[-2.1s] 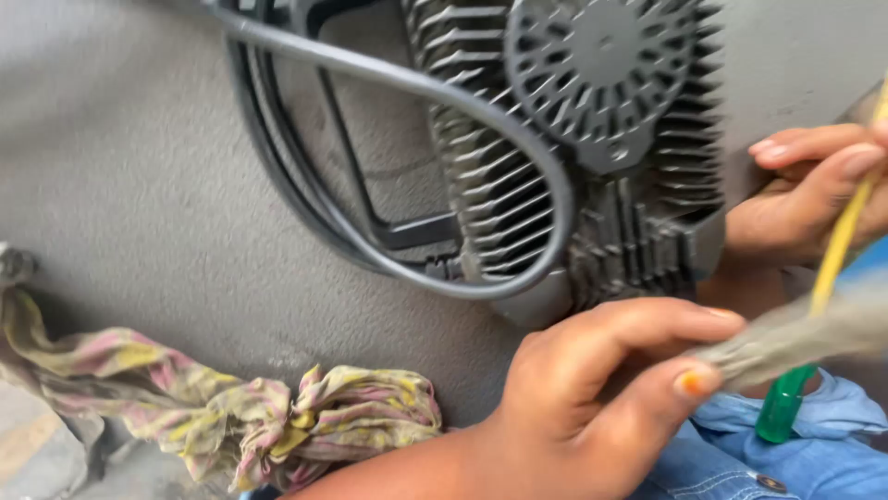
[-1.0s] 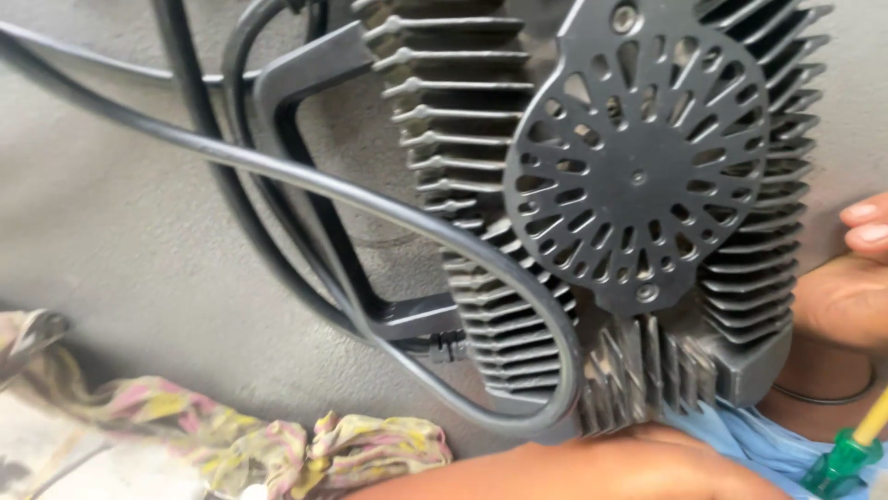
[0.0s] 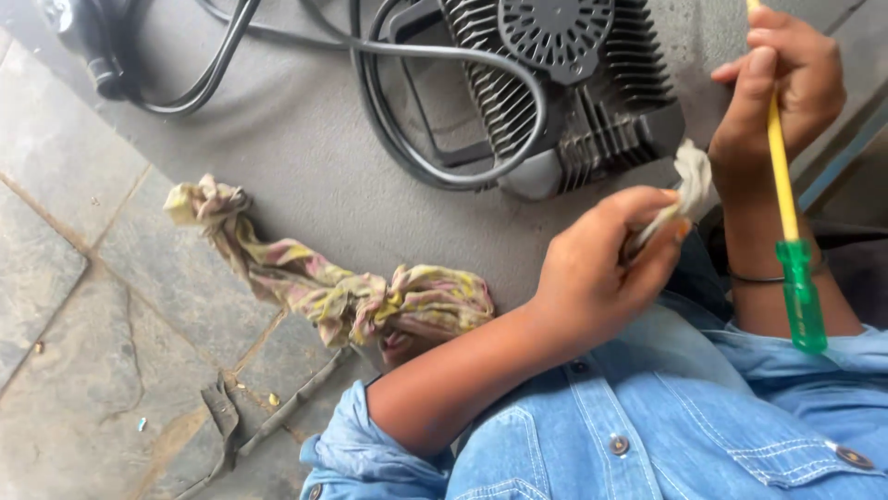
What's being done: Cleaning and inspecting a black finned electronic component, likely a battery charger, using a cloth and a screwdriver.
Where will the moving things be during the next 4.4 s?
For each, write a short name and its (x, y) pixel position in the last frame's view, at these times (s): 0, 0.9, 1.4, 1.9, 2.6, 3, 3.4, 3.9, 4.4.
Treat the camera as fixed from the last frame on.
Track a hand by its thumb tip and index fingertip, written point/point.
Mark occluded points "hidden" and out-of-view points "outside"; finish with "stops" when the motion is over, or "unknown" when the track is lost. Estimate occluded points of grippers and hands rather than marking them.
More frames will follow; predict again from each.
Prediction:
screwdriver with yellow shaft and green handle: (778, 160) outside outside outside (668, 64) outside outside (750, 17) (673, 59)
long knotted cloth with pink and yellow pattern: (388, 303) (381, 290) (394, 283) (393, 283) (393, 284) (393, 283) (393, 278) (393, 274) (392, 282)
left hand: (691, 243)/(679, 209) (639, 167)/(614, 173) (647, 169)/(624, 179) (652, 161)/(621, 172) (654, 160)/(623, 175) (654, 161)/(623, 176) (650, 165)/(633, 162) (651, 161)/(633, 159) (662, 160)/(633, 171)
right hand: (764, 56)/(763, 39) (748, 147)/(731, 124) (590, 38)/(638, 52) outside/(739, 30) outside outside/(779, 3) outside/(754, 28) outside/(787, 10) outside

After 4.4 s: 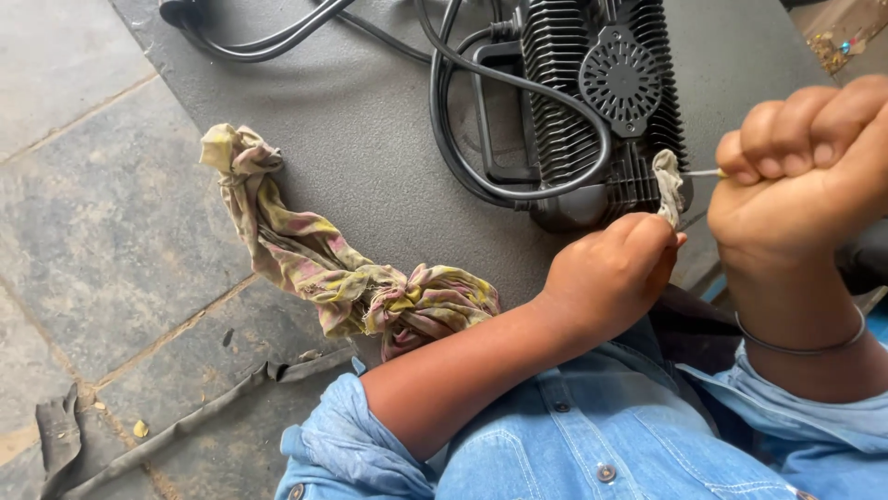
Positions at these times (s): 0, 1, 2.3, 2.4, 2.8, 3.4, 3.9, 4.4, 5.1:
screwdriver with yellow shaft and green handle: (710, 174) (849, 112) (766, 222) (796, 259) (727, 274) (664, 289) (673, 306) (756, 366) (632, 361)
long knotted cloth with pink and yellow pattern: (405, 297) (402, 291) (394, 297) (396, 299) (390, 305) (372, 283) (411, 279) (443, 307) (414, 314)
left hand: (679, 244)/(655, 248) (678, 244)/(653, 250) (682, 295)/(695, 279) (682, 335)/(711, 323) (659, 362)/(672, 358) (638, 310)/(655, 308) (659, 246)/(670, 215) (664, 206)/(690, 176) (674, 250)/(736, 216)
right hand: outside/(820, 151) (855, 98)/(771, 161) outside/(855, 261) outside/(868, 297) (861, 247)/(817, 286) (743, 284)/(736, 312) (771, 316)/(725, 331) (726, 339)/(659, 350) (616, 334)/(588, 329)

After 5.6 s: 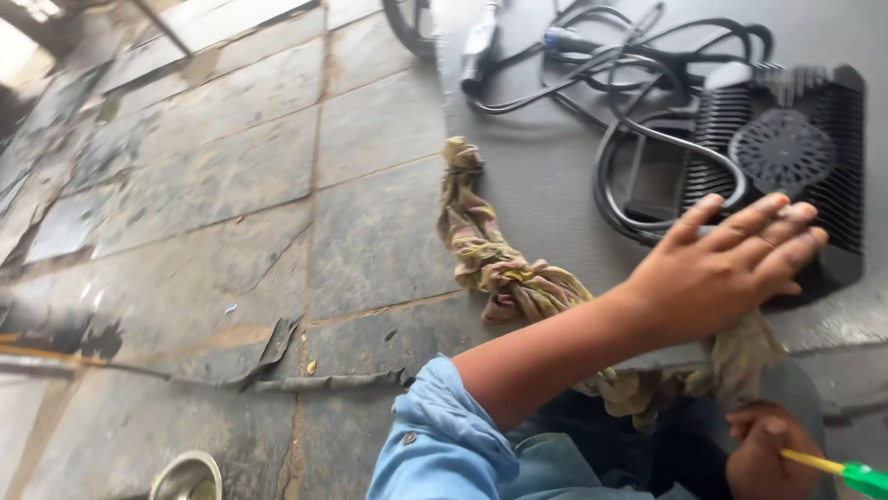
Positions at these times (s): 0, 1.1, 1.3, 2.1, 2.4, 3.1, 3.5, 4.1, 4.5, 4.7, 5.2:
screwdriver with yellow shaft and green handle: (821, 464) outside (857, 405) (801, 422) (794, 418) (806, 421) (821, 416) (838, 408) (846, 399) (840, 397) (848, 393)
long knotted cloth with pink and yellow pattern: (516, 282) (511, 287) (485, 281) (493, 284) (492, 282) (497, 284) (495, 280) (490, 283) (490, 284) (491, 283) (483, 286)
left hand: (787, 280)/(812, 229) (739, 449)/(736, 414) (716, 434)/(725, 413) (704, 422)/(700, 397) (705, 426)/(706, 400) (708, 423)/(703, 418) (715, 434)/(715, 416) (692, 400)/(684, 405) (716, 440)/(708, 402) (712, 438)/(712, 409) (704, 436)/(708, 420)
right hand: (761, 422)/(725, 422) (755, 424)/(760, 427) (763, 402)/(744, 416) (723, 407)/(734, 425) (731, 403)/(734, 435) (729, 413)/(722, 436) (760, 411)/(729, 437) (697, 411)/(703, 409) (723, 402)/(729, 426) (728, 400)/(725, 421) (727, 404)/(729, 429)

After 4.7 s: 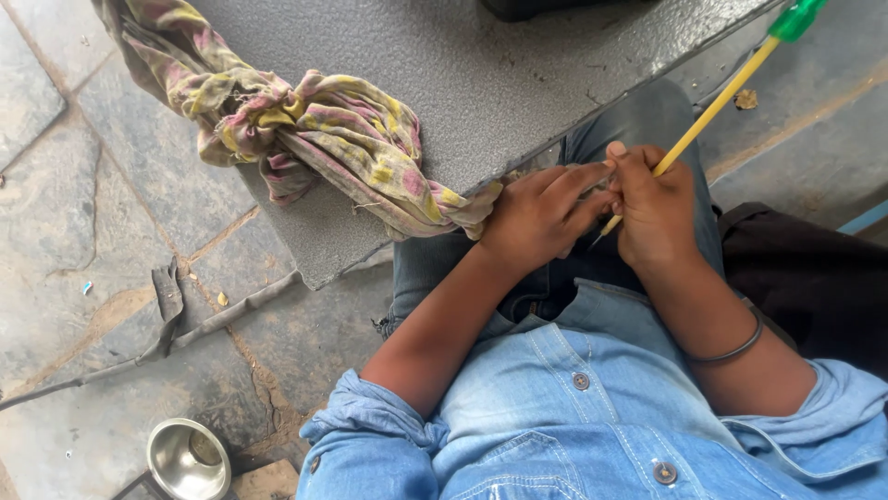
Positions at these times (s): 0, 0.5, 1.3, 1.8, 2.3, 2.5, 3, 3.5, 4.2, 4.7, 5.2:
screwdriver with yellow shaft and green handle: (731, 89) (738, 80) (733, 91) (859, 203) outside outside outside outside outside hidden outside
long knotted cloth with pink and yellow pattern: (302, 125) (299, 134) (315, 130) (296, 138) (287, 94) (292, 90) (299, 92) (288, 95) (297, 102) (298, 94) (297, 89)
left hand: (608, 199)/(602, 167) (600, 200)/(602, 180) (580, 172)/(565, 186) (643, 176)/(652, 111) outside outside outside outside outside outside outside
right hand: (619, 148)/(619, 173) (618, 153)/(624, 179) (590, 181)/(592, 193) (696, 46)/(724, 79) outside outside outside outside unknown

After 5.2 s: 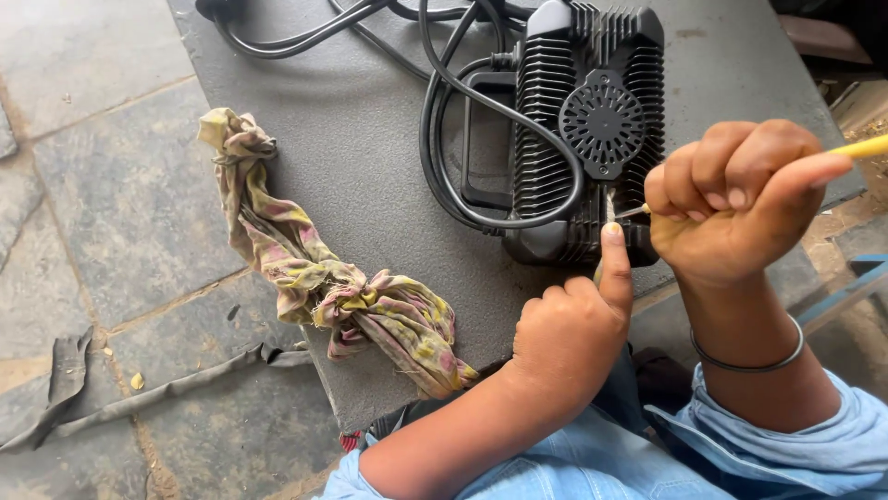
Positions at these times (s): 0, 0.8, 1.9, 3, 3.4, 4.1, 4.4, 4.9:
screwdriver with yellow shaft and green handle: (860, 149) (825, 113) (803, 51) (887, 91) (875, 82) (857, 78) (832, 74) outside
left hand: (596, 292)/(606, 228) (601, 288)/(612, 231) (602, 287)/(616, 233) (627, 329)/(609, 252) (631, 331)/(610, 251) (631, 337)/(610, 263) (629, 334)/(607, 261) (637, 337)/(616, 262)
right hand: (845, 163)/(736, 197) (761, 148)/(699, 174) (768, 125)/(688, 138) (829, 162)/(728, 170) (800, 169)/(711, 177) (813, 147)/(720, 169) (802, 143)/(712, 168) (802, 177)/(709, 189)

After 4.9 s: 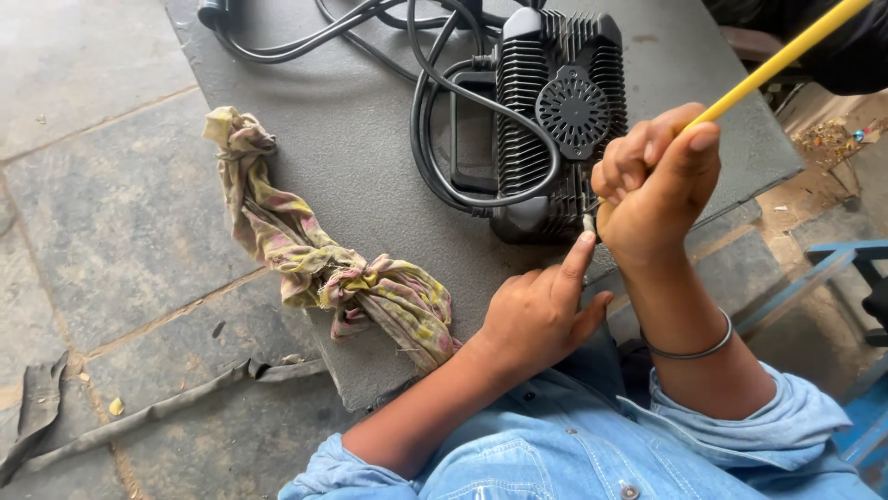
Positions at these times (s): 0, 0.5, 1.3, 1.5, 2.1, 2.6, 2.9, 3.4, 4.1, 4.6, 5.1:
screwdriver with yellow shaft and green handle: (777, 62) (801, 76) (808, 109) (845, 112) (785, 57) (757, 89) (814, 89) (765, 65) (760, 65) (786, 114) (767, 130)
left hand: (608, 299)/(584, 229) (603, 302)/(587, 238) (599, 304)/(592, 264) (603, 308)/(596, 270) (601, 309)/(594, 275) (602, 308)/(597, 275) (603, 313)/(597, 280) (599, 311)/(593, 279) (598, 310)/(594, 277) (605, 318)/(595, 278) (607, 317)/(595, 274)
right hand: (716, 133)/(653, 158) (761, 143)/(682, 164) (746, 172)/(674, 184) (829, 156)/(732, 171) (726, 130)/(663, 149) (705, 141)/(652, 150) (766, 136)/(693, 146) (720, 117)/(670, 128) (712, 107)/(666, 125) (751, 148)/(689, 160) (754, 159)/(691, 163)

